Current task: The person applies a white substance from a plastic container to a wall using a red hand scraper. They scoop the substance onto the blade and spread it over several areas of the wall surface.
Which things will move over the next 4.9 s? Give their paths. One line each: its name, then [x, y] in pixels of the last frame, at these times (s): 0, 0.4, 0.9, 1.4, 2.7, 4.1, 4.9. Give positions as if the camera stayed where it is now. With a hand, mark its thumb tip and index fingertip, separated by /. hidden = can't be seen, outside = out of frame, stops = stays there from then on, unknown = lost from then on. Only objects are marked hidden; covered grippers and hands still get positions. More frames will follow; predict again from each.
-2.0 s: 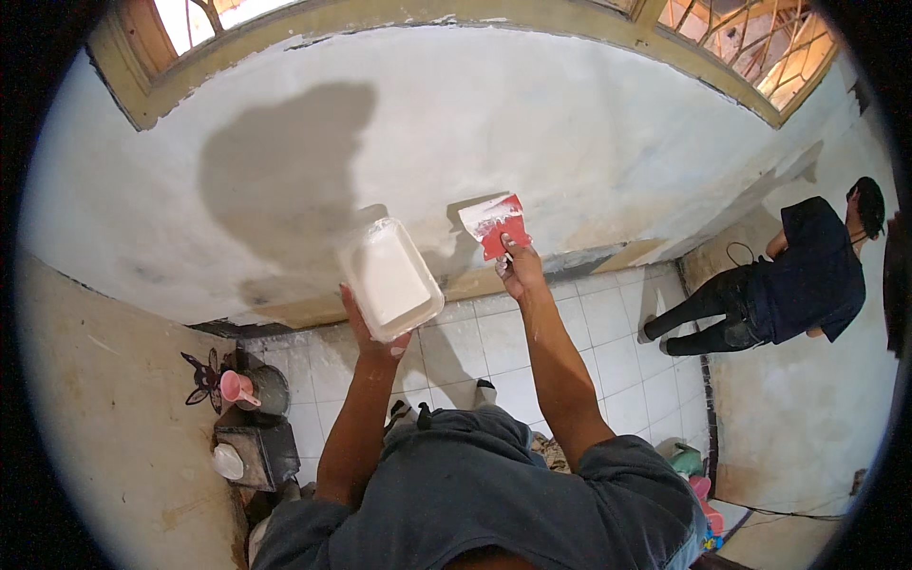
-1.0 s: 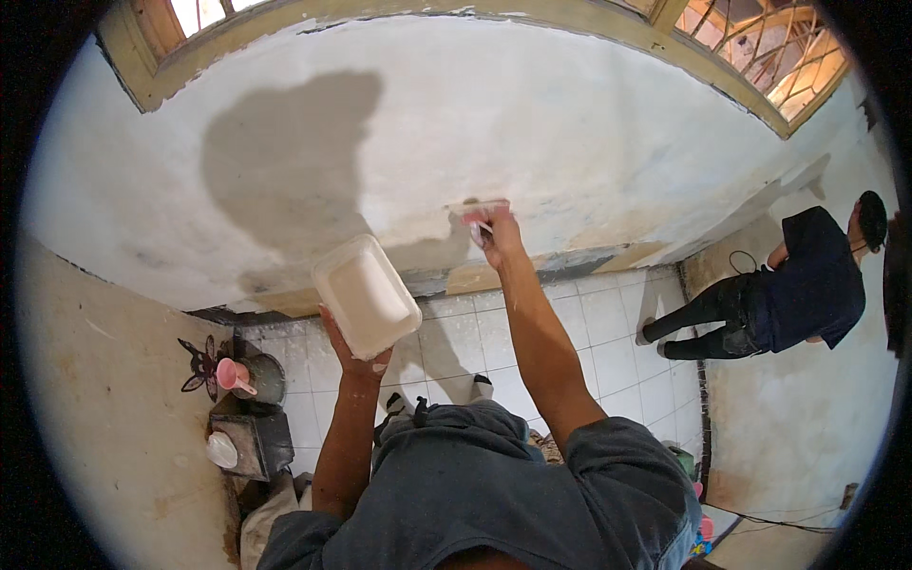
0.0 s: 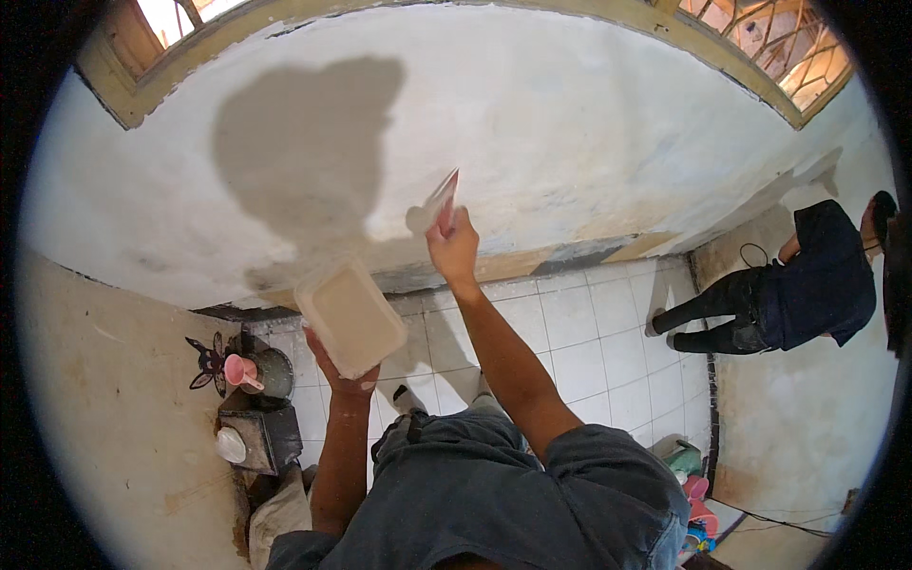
white rectangular plastic container: [351, 318] [359, 324] [354, 325] [359, 320] [390, 284] [370, 297] [363, 304]
red hand scraper: [445, 199] [540, 195] [507, 162] [482, 242] [432, 270] [482, 156] [529, 211]
left hand: [304, 330]/[331, 297] [316, 334]/[344, 301] [309, 337]/[337, 301] [315, 329]/[348, 297] [344, 289]/[381, 261] [317, 309]/[353, 277] [315, 315]/[349, 283]
right hand: [438, 223]/[446, 216] [539, 195]/[542, 195] [474, 185]/[480, 181] [486, 251]/[491, 238] [446, 259]/[439, 258] [499, 147]/[488, 142] [533, 199]/[528, 196]

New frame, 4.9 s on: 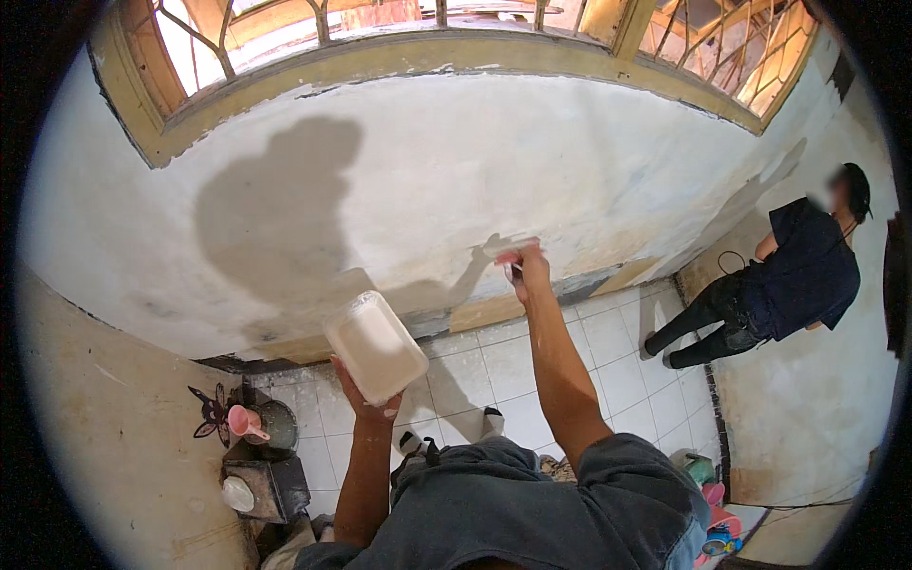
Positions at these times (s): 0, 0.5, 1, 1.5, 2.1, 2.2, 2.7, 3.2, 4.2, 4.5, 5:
white rectangular plastic container: [376, 348] [381, 345] [363, 366] [375, 371] [362, 386] [362, 382] [369, 376] [366, 371] [378, 370] [398, 363] [424, 346]
red hand scraper: [517, 254] [542, 224] [415, 246] [553, 239] [487, 248] [432, 242] [519, 248] [456, 166] [464, 241] [492, 316] [483, 288]
left hand: [333, 359]/[361, 329] [335, 359]/[363, 328] [322, 375]/[346, 344] [332, 384]/[354, 359] [322, 397]/[344, 371] [324, 392]/[349, 365] [325, 390]/[349, 365] [325, 390]/[344, 363] [336, 386]/[359, 360] [351, 378]/[383, 352] [380, 355]/[410, 330]
right hand: [520, 242]/[516, 240] [554, 231]/[551, 223] [412, 262]/[419, 253] [537, 253]/[541, 252] [463, 256]/[467, 251] [438, 261]/[438, 257] [510, 253]/[512, 253] [457, 199]/[457, 189] [458, 263]/[454, 256] [491, 335]/[494, 325] [509, 274]/[499, 268]

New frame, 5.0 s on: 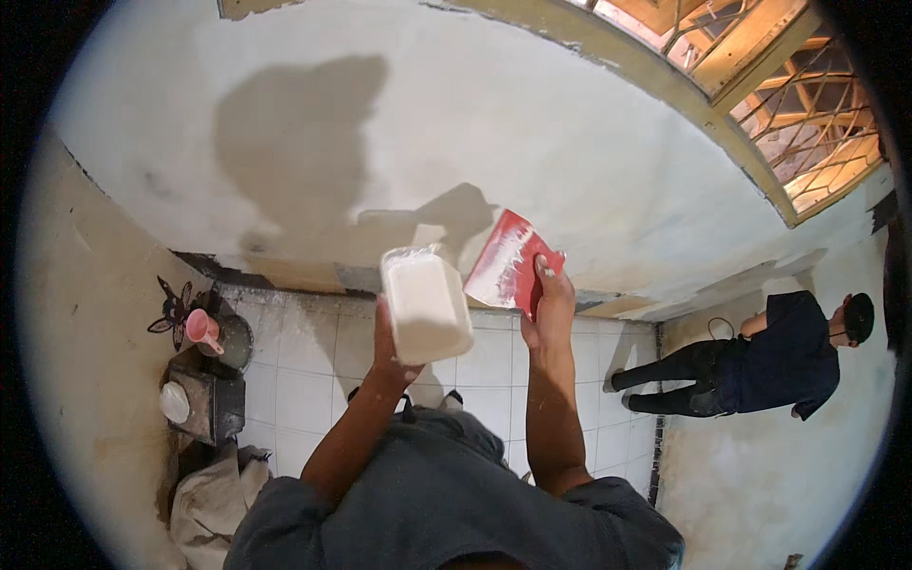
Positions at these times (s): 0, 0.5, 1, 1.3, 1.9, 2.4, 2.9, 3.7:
white rectangular plastic container: [426, 305] [437, 292] [452, 300] [442, 303] [382, 315] [302, 331] [300, 339] [300, 344]
red hand scraper: [510, 265] [471, 284] [454, 293] [448, 296] [448, 267] [432, 196] [424, 249] [418, 225]
left hand: [378, 300]/[416, 284] [393, 283]/[436, 266] [412, 285]/[450, 275] [400, 290]/[441, 280] [332, 318]/[365, 296] [256, 337]/[288, 312] [253, 339]/[285, 320] [254, 348]/[284, 328]
right hand: [542, 260]/[532, 251] [488, 267]/[482, 271] [462, 278]/[457, 273] [462, 283]/[454, 281] [462, 276]/[456, 270] [450, 196]/[443, 196] [427, 259]/[429, 254] [406, 246]/[410, 244]

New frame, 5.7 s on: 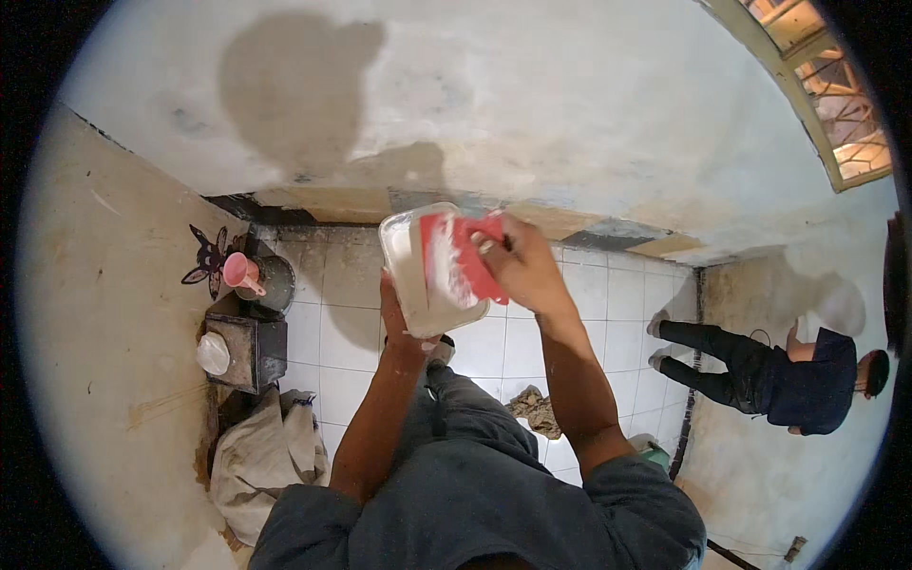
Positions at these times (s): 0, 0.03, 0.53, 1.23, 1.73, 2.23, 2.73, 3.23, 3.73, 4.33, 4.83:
white rectangular plastic container: [432, 271] [432, 273] [432, 290] [363, 279] [319, 301] [342, 307] [339, 312] [353, 315] [361, 299] [387, 282] [402, 269]
red hand scraper: [460, 258] [454, 268] [427, 281] [444, 247] [481, 180] [496, 177] [480, 160] [488, 172] [470, 185] [481, 219] [435, 258]
left hand: [382, 268]/[426, 244] [382, 270]/[427, 246] [383, 277]/[430, 257] [313, 272]/[355, 256] [272, 302]/[307, 280] [289, 313]/[326, 287] [287, 321]/[321, 292] [309, 321]/[338, 298] [317, 302]/[341, 282] [348, 282]/[375, 268] [361, 268]/[394, 257]
right hand: [481, 239]/[479, 238] [475, 244]/[474, 244] [442, 261]/[442, 261] [463, 255]/[463, 251] [491, 184]/[489, 183] [501, 186]/[502, 180] [482, 163]/[487, 160] [473, 195]/[478, 194] [458, 203]/[459, 204] [471, 234]/[474, 229] [457, 252]/[458, 252]

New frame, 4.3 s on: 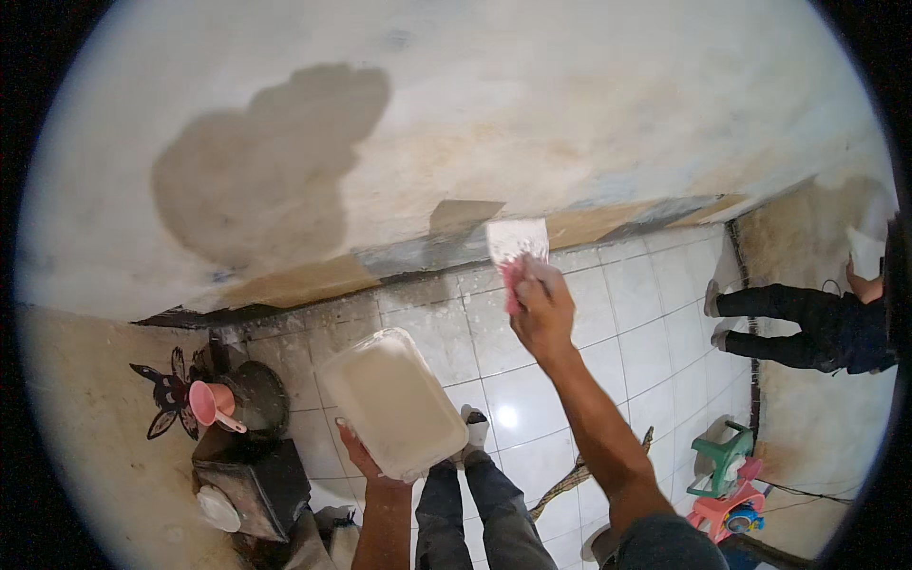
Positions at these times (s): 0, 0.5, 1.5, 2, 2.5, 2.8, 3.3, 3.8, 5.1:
white rectangular plastic container: [393, 403] [410, 382] [427, 379] [391, 361] [380, 392] [372, 395] [375, 401] [375, 412] [391, 394]
red hand scraper: [519, 259] [471, 364] [449, 376] [486, 253] [503, 89] [508, 223] [515, 168] [484, 176] [420, 401]
left hand: [332, 425]/[367, 385] [343, 400]/[391, 362] [367, 382]/[416, 359] [328, 377]/[368, 343] [321, 408]/[355, 373] [314, 414]/[349, 380] [317, 422]/[351, 384] [317, 426]/[348, 389] [336, 403]/[380, 370]
right hand: [507, 288]/[513, 281] [513, 344]/[508, 340] [478, 355]/[475, 357] [510, 271]/[506, 266] [569, 78]/[552, 82] [530, 239]/[528, 230] [541, 174]/[539, 167] [454, 235]/[464, 232] [440, 378]/[447, 377]

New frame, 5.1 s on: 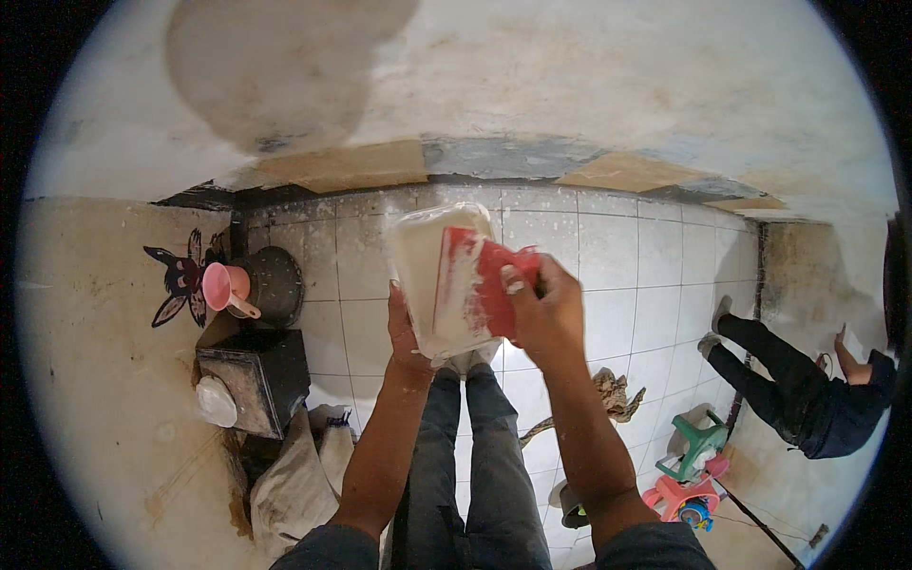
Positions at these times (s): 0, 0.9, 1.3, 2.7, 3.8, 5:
white rectangular plastic container: [443, 282] [441, 285] [426, 275] [420, 285] [408, 292] [501, 275]
red hand scraper: [482, 289] [486, 273] [559, 156] [592, 106] [623, 85] [640, 217]
left hand: [385, 282]/[434, 256] [380, 284]/[427, 259] [364, 282]/[405, 255] [361, 292]/[398, 266] [352, 297]/[389, 269] [442, 281]/[476, 255]
right hand: [510, 268]/[511, 270] [519, 255]/[507, 255] [580, 176]/[578, 176] [614, 125]/[610, 116] [579, 120]/[587, 133] [664, 235]/[663, 224]

